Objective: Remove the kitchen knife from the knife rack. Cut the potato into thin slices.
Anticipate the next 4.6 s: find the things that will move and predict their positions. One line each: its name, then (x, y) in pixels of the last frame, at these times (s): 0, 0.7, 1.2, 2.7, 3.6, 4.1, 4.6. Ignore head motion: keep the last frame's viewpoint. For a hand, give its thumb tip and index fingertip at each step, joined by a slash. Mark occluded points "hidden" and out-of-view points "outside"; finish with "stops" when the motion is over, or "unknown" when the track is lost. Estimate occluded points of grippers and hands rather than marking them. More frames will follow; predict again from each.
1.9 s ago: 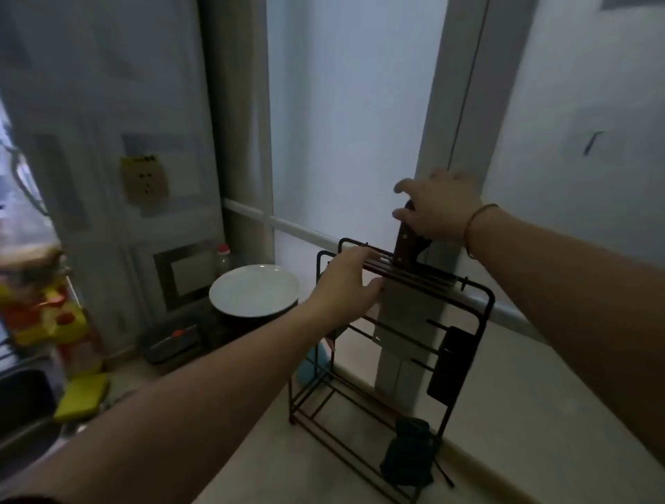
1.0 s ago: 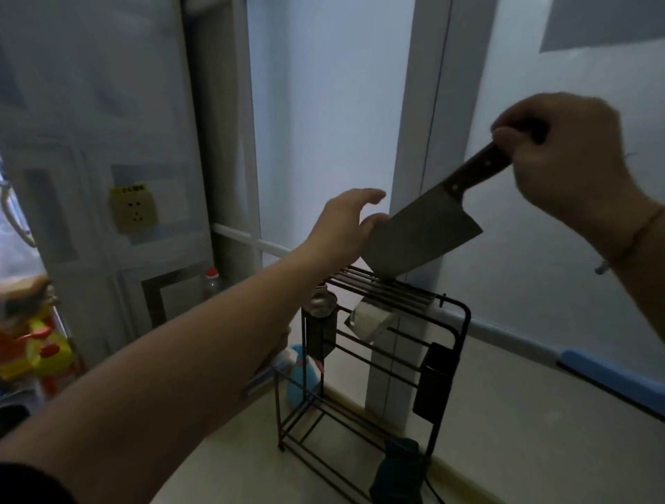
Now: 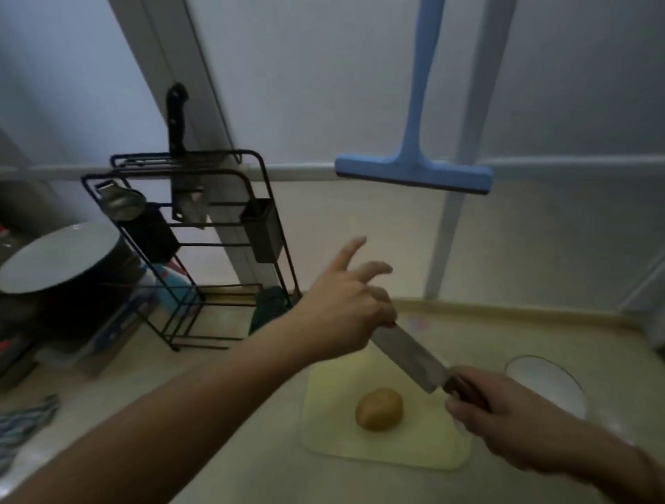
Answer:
cleaver with dark wooden handle: (421, 366) (421, 408) (416, 374) (421, 397) (416, 393) (426, 391) (400, 372)
potato: (379, 409) (393, 404) (398, 379) (386, 405) (389, 402) (388, 400) (387, 395)
left hand: (380, 324)/(394, 325) (395, 423)/(397, 389) (400, 389)/(402, 359) (391, 423)/(390, 388) (393, 413)/(389, 381) (392, 413)/(388, 380) (393, 409)/(388, 375)
right hand: (445, 401)/(445, 404) (440, 440)/(431, 455) (431, 399)/(430, 424) (443, 439)/(444, 419) (440, 423)/(436, 430) (450, 419)/(443, 421) (423, 399)/(424, 419)

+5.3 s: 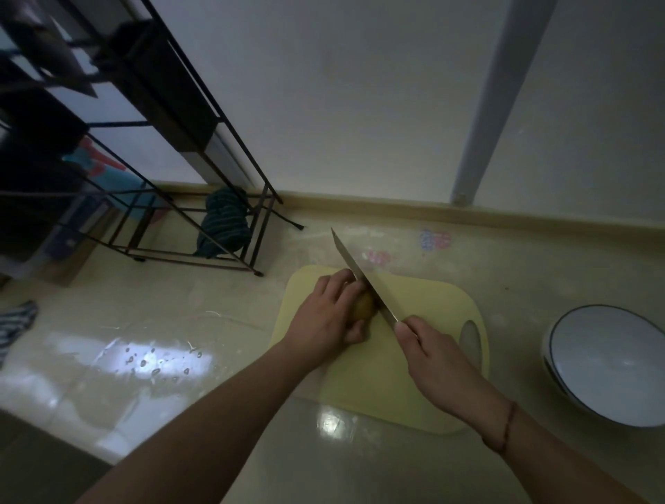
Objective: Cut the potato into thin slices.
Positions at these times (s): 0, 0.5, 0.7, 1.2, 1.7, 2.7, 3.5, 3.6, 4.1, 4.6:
cleaver with dark wooden handle: (374, 291) (403, 317) (421, 329) (426, 343) (388, 312) (381, 308) (375, 303) (380, 309) (379, 310) (367, 291)
potato: (359, 304) (347, 308) (341, 309) (341, 309) (352, 307) stops
small potato end piece: hidden (404, 304) (417, 310) (421, 307) stops
left hand: (365, 322)/(363, 279) (388, 317)/(388, 295) (438, 350)/(402, 332) (440, 356)/(422, 311) (356, 323)/(355, 299) (359, 315)/(359, 291) (356, 316)/(352, 293) (355, 316)/(350, 295) (358, 316)/(354, 291) (360, 313)/(360, 288)
right hand: (394, 322)/(401, 347) (419, 355)/(420, 336) (431, 380)/(429, 347) (435, 398)/(427, 358) (416, 348)/(410, 377) (408, 340)/(400, 359) (405, 337)/(399, 355) (405, 344)/(399, 362) (405, 343)/(400, 364) (387, 324)/(393, 348)

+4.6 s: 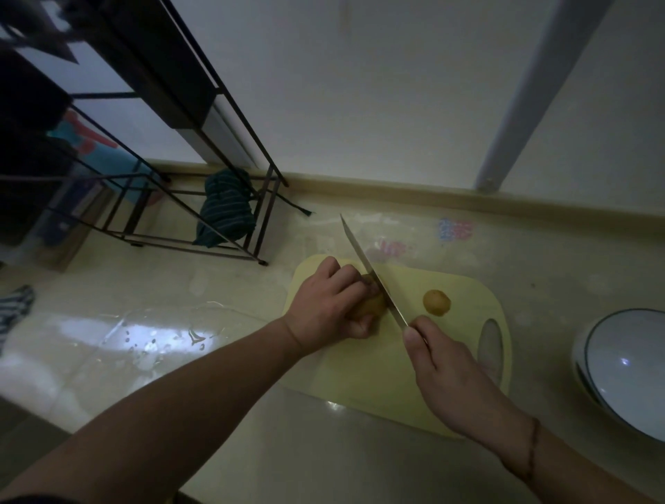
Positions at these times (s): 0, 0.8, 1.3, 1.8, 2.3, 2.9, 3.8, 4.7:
cleaver with dark wooden handle: (382, 288) (394, 292) (384, 296) (381, 291) (372, 279) (367, 274) (381, 286) (372, 287)
left hand: (372, 309)/(373, 282) (372, 312)/(370, 282) (372, 313)/(361, 286) (371, 313)/(360, 289) (368, 309)/(360, 283) (371, 309)/(361, 283) (371, 309)/(360, 279) (368, 307)/(356, 290)
right hand: (404, 326)/(410, 352) (428, 324)/(420, 349) (416, 341)/(408, 362) (407, 333)/(411, 362) (397, 316)/(403, 344) (385, 309)/(392, 333) (414, 325)/(410, 352) (402, 326)/(408, 356)

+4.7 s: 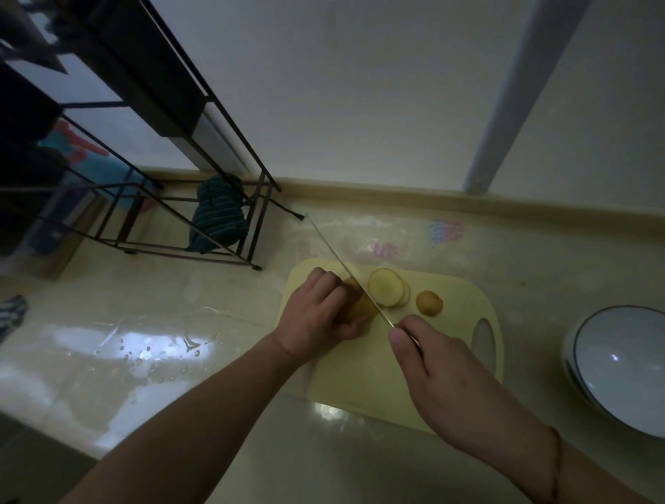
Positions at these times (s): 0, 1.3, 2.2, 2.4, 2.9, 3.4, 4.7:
cleaver with dark wooden handle: (364, 290) (357, 279) (371, 278) (356, 288) (358, 293) (349, 280) (368, 276)
right hand: (393, 328)/(400, 357) (379, 311)/(380, 334) (404, 307)/(403, 341) (394, 326)/(392, 355) (387, 333)/(388, 358) (376, 311)/(381, 342) (402, 295)/(400, 324)

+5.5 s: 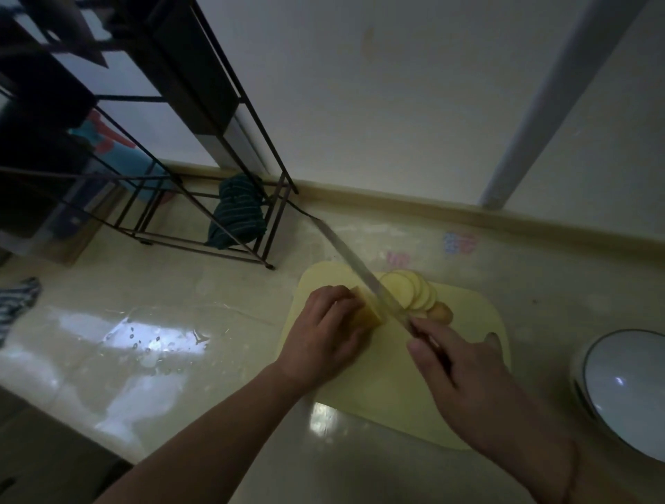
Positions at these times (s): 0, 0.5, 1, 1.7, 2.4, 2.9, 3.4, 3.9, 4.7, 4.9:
cleaver with dark wooden handle: (376, 288) (362, 305) (359, 302) (366, 291) (371, 299) (359, 285) (403, 280) (358, 300) (360, 297) (355, 288)
right hand: (416, 343)/(400, 326) (397, 361)/(381, 355) (391, 352)/(378, 349) (392, 331)/(390, 360) (400, 344)/(398, 368) (376, 323)/(384, 346) (439, 300)/(440, 338) (388, 345)/(382, 368) (388, 338)/(385, 358) (378, 326)/(381, 352)

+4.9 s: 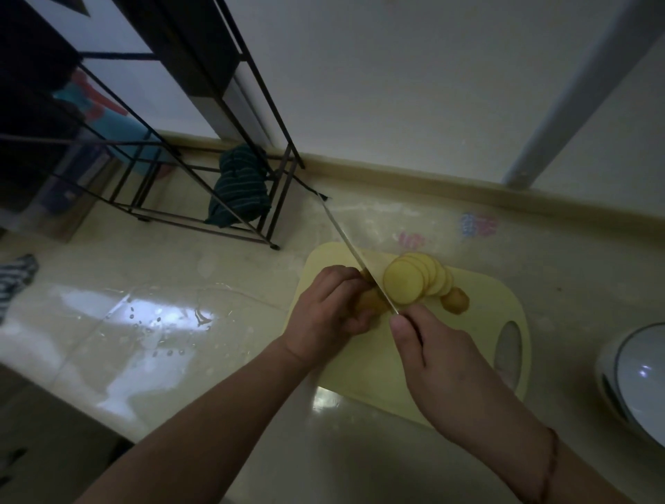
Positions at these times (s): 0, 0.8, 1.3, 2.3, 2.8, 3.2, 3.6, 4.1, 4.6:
cleaver with dark wooden handle: (370, 273) (365, 271) (386, 271) (364, 292) (364, 284) (361, 280) (353, 265) (359, 273) (362, 272)
left hand: (375, 302)/(365, 280) (371, 300)/(361, 283) (369, 300)/(359, 277) (367, 306)/(359, 283) (366, 303)/(356, 278) (365, 299)/(358, 276) (366, 298)/(361, 273) (363, 297)/(357, 276) (363, 293)/(355, 278)
right hand: (395, 315)/(397, 343) (383, 309)/(390, 333) (420, 298)/(414, 327) (401, 337)/(390, 336) (381, 313)/(380, 333) (384, 325)/(391, 352) (369, 296)/(375, 315) (369, 297)/(379, 318) (381, 306)/(388, 337)

